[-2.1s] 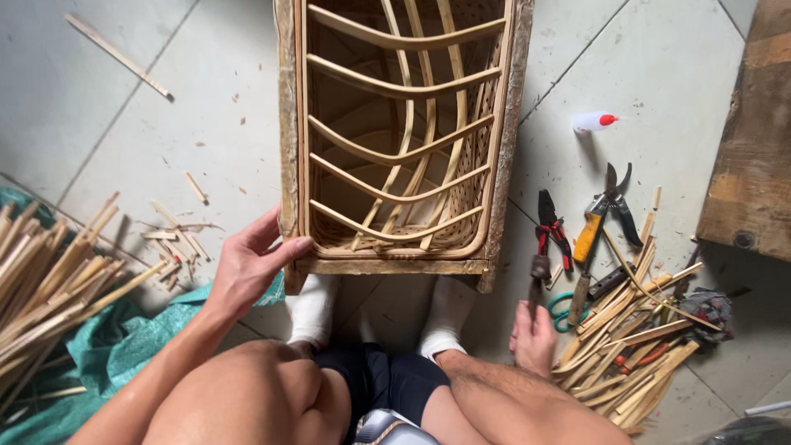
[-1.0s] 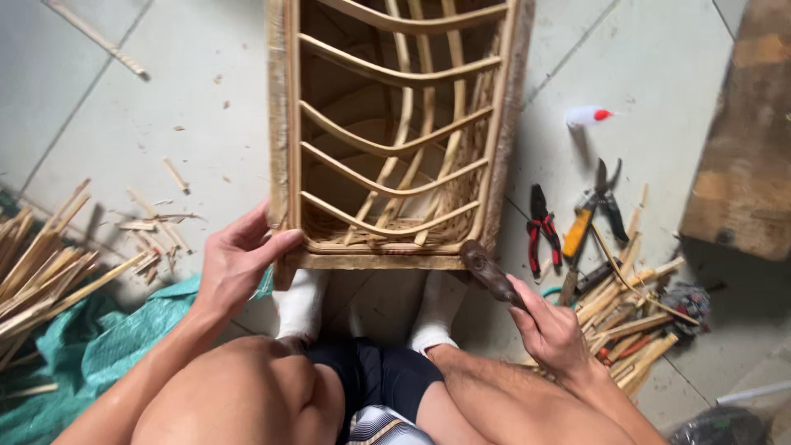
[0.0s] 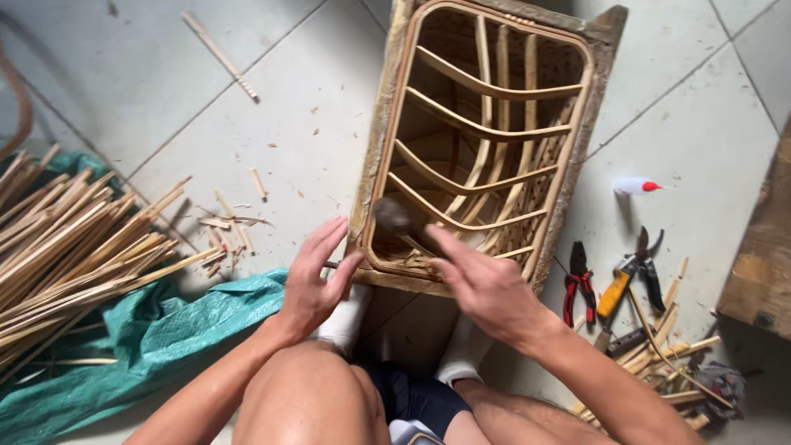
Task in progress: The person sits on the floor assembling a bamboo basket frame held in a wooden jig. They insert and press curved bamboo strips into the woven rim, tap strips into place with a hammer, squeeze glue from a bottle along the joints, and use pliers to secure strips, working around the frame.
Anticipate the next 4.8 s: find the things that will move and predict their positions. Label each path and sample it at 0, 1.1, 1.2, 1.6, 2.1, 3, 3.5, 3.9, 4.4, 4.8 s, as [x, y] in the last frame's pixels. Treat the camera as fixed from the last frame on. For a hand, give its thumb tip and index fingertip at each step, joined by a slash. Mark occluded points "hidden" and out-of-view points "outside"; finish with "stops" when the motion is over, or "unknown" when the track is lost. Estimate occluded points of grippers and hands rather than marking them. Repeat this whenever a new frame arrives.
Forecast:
small dark hammer: [418, 236] [517, 352] stops
red and black pliers: [578, 281] [578, 281] [578, 281] [612, 289] [443, 260] [425, 253] [435, 256] [628, 250] [571, 255] [571, 255]
white glue bottle with red nozzle: [634, 187] [634, 187] [634, 187] [634, 187] [634, 187] [634, 187] [634, 187] [634, 187] [634, 187] [737, 135]
left hand: [349, 253]/[347, 227] [365, 279]/[366, 275] [355, 269]/[361, 262] [359, 272]/[349, 230] [382, 270]/[359, 220] [397, 272]/[367, 211] [393, 272]/[364, 211] [387, 297]/[381, 258] [374, 303]/[385, 274] [374, 304]/[388, 275]
right hand: [448, 267]/[442, 228] [537, 340]/[553, 331] [553, 316]/[586, 302] [595, 302]/[602, 304] [487, 296]/[473, 258] [468, 269]/[458, 249] [485, 280]/[475, 255] [611, 272]/[624, 295] [621, 194]/[650, 197] [725, 136]/[711, 120]

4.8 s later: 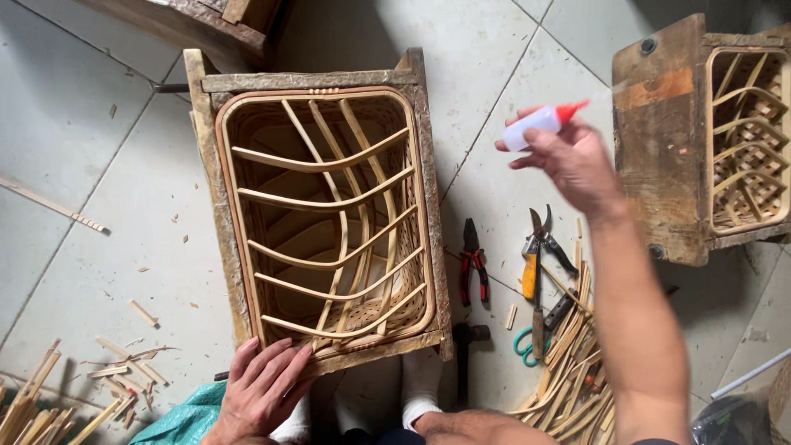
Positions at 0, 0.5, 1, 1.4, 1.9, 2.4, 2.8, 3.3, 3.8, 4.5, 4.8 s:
white glue bottle with red nozzle: [538, 126] [405, 77] [350, 83] [337, 80] [334, 77] [325, 77] [366, 80] [396, 80] [427, 82] [468, 103] [442, 196]
left hand: [306, 376]/[305, 345] [317, 368]/[313, 339] [321, 368]/[315, 341] [322, 367]/[319, 341] [323, 366]/[318, 341] [320, 367]/[318, 342] [317, 370]/[316, 344] stops
right hand: [529, 130]/[519, 116] [413, 107]/[406, 74] [360, 102]/[352, 65] [345, 95]/[340, 61] [341, 86]/[340, 61] [341, 82]/[333, 61] [374, 89]/[372, 62] [400, 91]/[400, 62] [429, 93]/[434, 65] [455, 126]/[472, 105] [443, 195]/[440, 199]

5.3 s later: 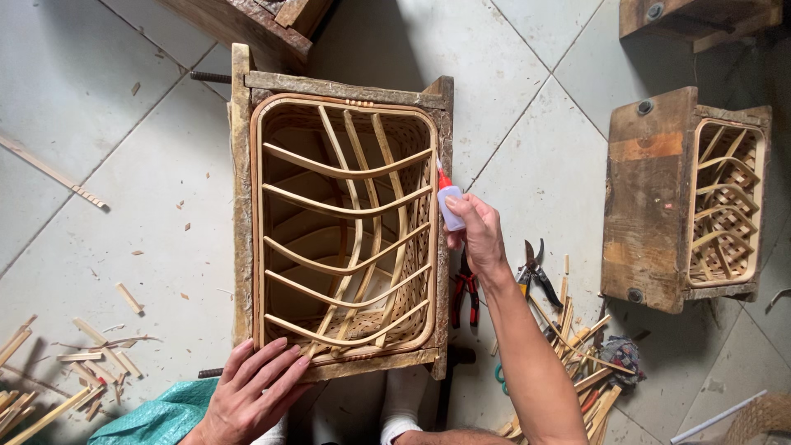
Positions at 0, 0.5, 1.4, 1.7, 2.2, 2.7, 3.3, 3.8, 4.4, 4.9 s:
white glue bottle with red nozzle: [450, 204] [449, 242] [450, 291] [449, 319] [448, 349] [444, 360] [458, 379] [451, 349] [434, 350] [419, 353]
left hand: [302, 384]/[303, 357] [301, 382]/[304, 355] [302, 383]/[305, 355] [301, 383]/[305, 356] [308, 385]/[289, 342] [293, 374]/[234, 308] [272, 317]/[235, 250] [265, 350]/[243, 289] [266, 349]/[249, 289] [270, 354]/[252, 289]
right hand: [453, 199]/[448, 210] [453, 241]/[448, 249] [453, 291]/[447, 297] [452, 320]/[445, 324] [449, 347]/[445, 353] [445, 361]/[443, 367] [449, 397]/[457, 367] [462, 360]/[457, 332] [445, 367]/[439, 336] [432, 366]/[424, 336]

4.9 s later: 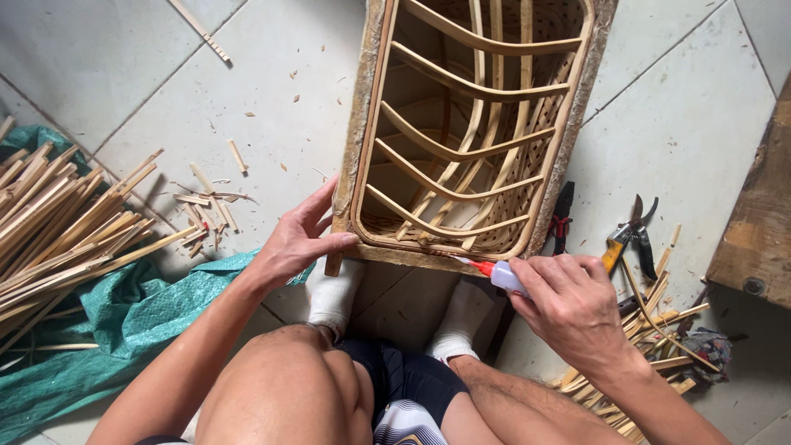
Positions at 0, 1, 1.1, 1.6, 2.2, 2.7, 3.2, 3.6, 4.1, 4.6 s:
white glue bottle with red nozzle: [506, 277] [470, 264] [459, 261] [443, 256] [445, 175] [385, 144] [397, 90] [403, 71] [404, 47] outside
left hand: [351, 240]/[341, 176] [358, 243]/[345, 180] [357, 242]/[345, 180] [360, 241]/[348, 180] [353, 214]/[351, 178] [356, 213]/[354, 178] [355, 213]/[354, 179] [352, 217]/[353, 181] stops
right hand: [515, 294]/[517, 259] [481, 281]/[478, 246] [469, 280]/[465, 243] [454, 274]/[449, 239] [466, 177]/[447, 146] [401, 137]/[371, 117] [408, 75]/[386, 67] [416, 59]/[390, 53] [411, 23]/[395, 19] outside

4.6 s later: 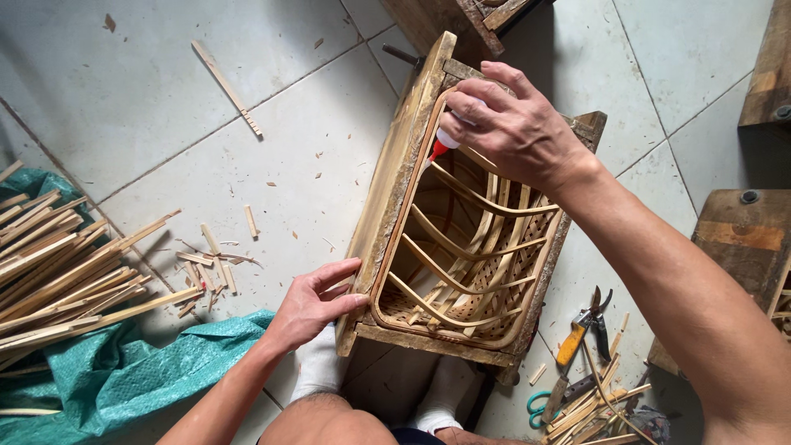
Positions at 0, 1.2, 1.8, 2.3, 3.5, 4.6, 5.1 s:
white glue bottle with red nozzle: [450, 136] [477, 70] [486, 65] [538, 128] [556, 122] [577, 143] [598, 157]
left hand: [359, 300]/[361, 263] [358, 305]/[357, 264] [359, 304]/[358, 262] [353, 307]/[352, 266] [352, 307]/[351, 267] [347, 308]/[347, 269] [344, 308]/[345, 270]
right hand: [457, 124]/[447, 118] [484, 48]/[483, 49] [500, 50]/[492, 44] [533, 144]/[549, 112] [556, 136]/[566, 108] [582, 154]/[591, 133] [600, 169]/[613, 148]

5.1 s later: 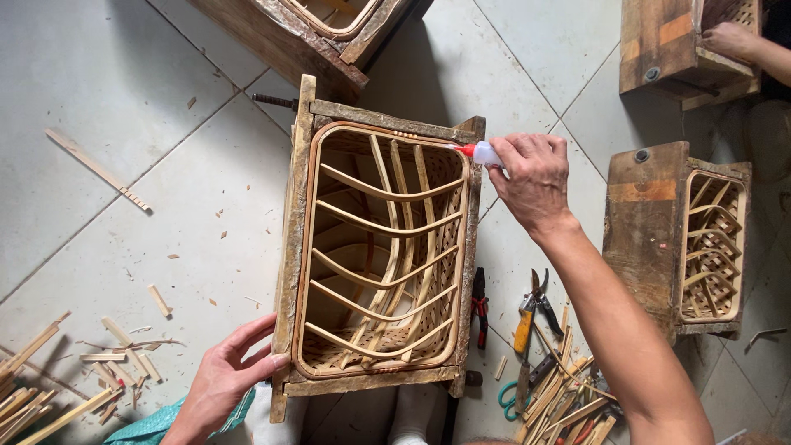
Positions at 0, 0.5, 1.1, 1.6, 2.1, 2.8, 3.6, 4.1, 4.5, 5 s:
white glue bottle with red nozzle: [486, 153] [497, 202] [476, 234] [474, 280] [472, 295] [467, 334] [462, 378] [475, 380] [475, 371] [484, 370]
left hand: [280, 358]/[278, 317] [276, 358]/[274, 323] [267, 363]/[263, 332] [269, 362]/[264, 331] [269, 359]/[265, 327] [267, 357]/[267, 333] [285, 376]/[269, 335] [310, 390]/[277, 336] stops
right hand: [491, 163]/[494, 143] [489, 215]/[493, 210] [482, 230]/[467, 237] [478, 278]/[469, 280] [477, 296]/[467, 299] [472, 335]/[463, 337] [466, 377]/[458, 381] [475, 397]/[484, 365] [482, 387]/[484, 357] [489, 382]/[490, 355]

